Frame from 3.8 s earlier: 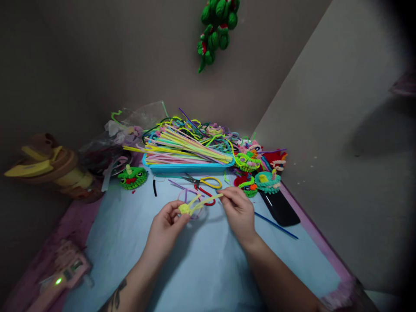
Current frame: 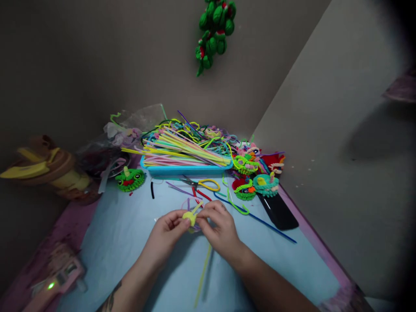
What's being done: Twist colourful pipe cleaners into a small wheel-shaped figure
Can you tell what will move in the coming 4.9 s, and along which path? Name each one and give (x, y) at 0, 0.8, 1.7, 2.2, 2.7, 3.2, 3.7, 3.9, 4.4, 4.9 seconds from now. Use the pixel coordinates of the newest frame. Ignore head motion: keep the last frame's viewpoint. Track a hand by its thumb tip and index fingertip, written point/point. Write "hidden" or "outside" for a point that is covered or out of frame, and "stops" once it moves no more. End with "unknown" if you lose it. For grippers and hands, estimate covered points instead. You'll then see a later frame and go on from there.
yellow and purple pipe cleaner figure: (190, 217) (190, 217) (183, 211) (182, 213) (188, 214) (193, 226) (194, 223) (197, 218) (193, 217) (187, 215)
left hand: (193, 220)/(194, 216) (195, 223)/(195, 218) (187, 212)/(186, 210) (188, 218)/(187, 215) (191, 219)/(190, 212) (197, 227)/(195, 222) (193, 226)/(195, 217) (185, 216)/(185, 207) (196, 226)/(191, 214) (192, 222)/(188, 212)
right hand: (200, 218)/(197, 220) (196, 219)/(196, 220) (202, 228)/(188, 231) (196, 231)/(188, 237) (195, 232)/(194, 225) (199, 216)/(199, 216) (196, 213)/(200, 225) (202, 208)/(202, 220) (200, 213)/(200, 221) (212, 204)/(216, 194)

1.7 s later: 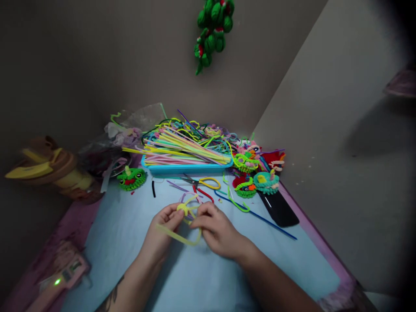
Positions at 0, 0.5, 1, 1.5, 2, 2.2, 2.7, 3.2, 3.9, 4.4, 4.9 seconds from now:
yellow and purple pipe cleaner figure: (184, 209) (184, 211) (189, 212) (194, 223) (195, 220) (198, 216) (194, 214) (189, 212) (184, 210) (189, 214) (188, 212)
left hand: (188, 210)/(187, 208) (189, 216)/(188, 213) (192, 216)/(191, 210) (198, 224)/(196, 220) (194, 223)/(196, 215) (187, 213)/(186, 205) (197, 223)/(192, 212) (193, 219)/(189, 210) (187, 215)/(183, 206) (189, 219)/(189, 211) (190, 218)/(187, 210)
right hand: (203, 226)/(190, 228) (197, 228)/(190, 234) (196, 229)/(195, 222) (200, 214)/(200, 214) (197, 211)/(201, 222) (203, 205)/(203, 217) (201, 211)/(201, 218) (213, 202)/(216, 192) (212, 217)/(204, 214) (216, 203)/(210, 206) (199, 217)/(196, 219)

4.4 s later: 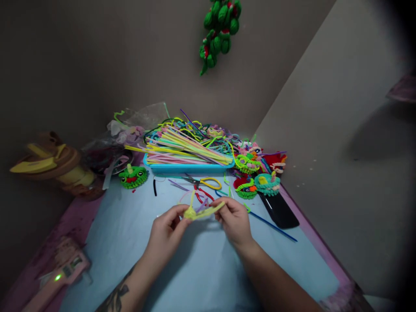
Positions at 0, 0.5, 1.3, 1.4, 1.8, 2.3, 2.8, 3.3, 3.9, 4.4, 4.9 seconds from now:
yellow and purple pipe cleaner figure: (190, 212) (189, 211) (179, 202) (178, 202) (186, 208) (192, 213) (192, 215) (193, 215) (186, 208) (177, 200) (179, 203)
left hand: (190, 218)/(190, 210) (191, 216)/(188, 209) (184, 208)/(180, 203) (183, 208)/(178, 202) (193, 214)/(186, 209) (198, 221)/(191, 214) (199, 223)/(193, 217) (199, 224)/(194, 217) (191, 213)/(186, 207) (180, 204)/(177, 201) (183, 207)/(180, 203)
right hand: (218, 202)/(211, 206) (200, 216)/(197, 219) (184, 259)/(190, 266) (186, 268)/(192, 273) (203, 215)/(201, 215) (204, 215)/(199, 215) (203, 214)/(205, 212) (202, 216)/(198, 218) (207, 217)/(198, 213) (198, 226)/(185, 224) (201, 222)/(199, 213)

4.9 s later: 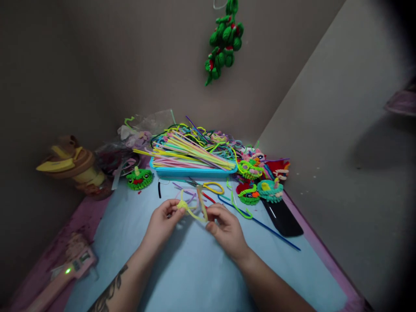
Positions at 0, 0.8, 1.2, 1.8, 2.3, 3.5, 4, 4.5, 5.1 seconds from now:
yellow and purple pipe cleaner figure: (183, 205) (192, 216) (195, 230) (195, 241) (193, 243) (196, 231) (199, 233) (199, 226) (194, 220)
left hand: (187, 209)/(184, 206) (194, 224)/(195, 216) (191, 236)/(193, 224) (192, 258)/(186, 234) (190, 251)/(191, 230) (196, 257)/(192, 226) (198, 258)/(193, 227) (190, 257)/(196, 228) (194, 249)/(181, 216)
right hand: (204, 224)/(202, 216) (198, 217)/(198, 216) (200, 229)/(198, 228) (203, 248)/(199, 238) (198, 256)/(195, 244) (202, 231)/(201, 231) unknown

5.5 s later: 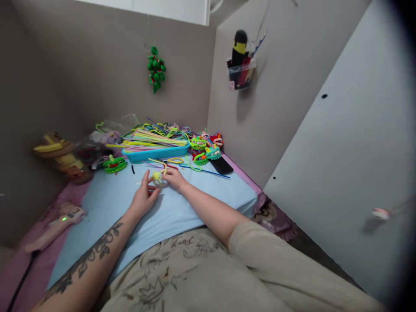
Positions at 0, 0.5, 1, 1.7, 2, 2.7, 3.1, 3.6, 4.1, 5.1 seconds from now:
yellow and purple pipe cleaner figure: (157, 177) (155, 176) (157, 165) (158, 174) (152, 174) (149, 176) (145, 174) (144, 174) (147, 175) (151, 169)
left hand: (161, 190)/(149, 171) (154, 181)/(150, 172) (157, 166)/(157, 162) (157, 175)/(158, 169) (154, 176)/(154, 170) (153, 180)/(152, 172) (148, 176)/(147, 170) (148, 177)/(146, 170) (149, 178)/(149, 171) (151, 178)/(143, 169)
right hand: (161, 177)/(161, 178) (160, 177)/(160, 179) (163, 164)/(162, 166) (161, 173)/(161, 173) (156, 172)/(157, 171) (154, 173)/(154, 177) (159, 168)/(159, 169) (163, 167)/(157, 165) (157, 170)/(156, 169) (157, 175)/(156, 174)

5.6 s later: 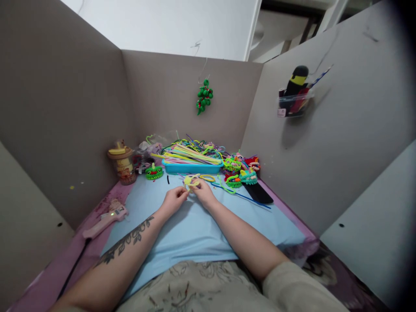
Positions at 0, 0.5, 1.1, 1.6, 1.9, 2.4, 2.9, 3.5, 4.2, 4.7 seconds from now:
yellow and purple pipe cleaner figure: (188, 181) (199, 173) (185, 185) (186, 186) (188, 187) (188, 187) (187, 187) (187, 188) (179, 183) (171, 184)
left hand: (189, 193)/(188, 198) (182, 190)/(182, 188) (184, 185)/(184, 181) (185, 186)/(184, 185) (188, 188)/(186, 186) (188, 189)/(188, 187) (188, 189)/(187, 188) (188, 190)/(185, 187) (181, 184)/(177, 181) (173, 183)/(168, 181)
right hand: (189, 186)/(191, 185) (199, 178)/(200, 180) (192, 188)/(190, 182) (193, 185)/(191, 184) (190, 188)/(189, 190) (190, 186)/(192, 185) (189, 187)/(189, 187) (189, 188)/(187, 192) (190, 188)/(190, 183) (191, 189)/(189, 189)

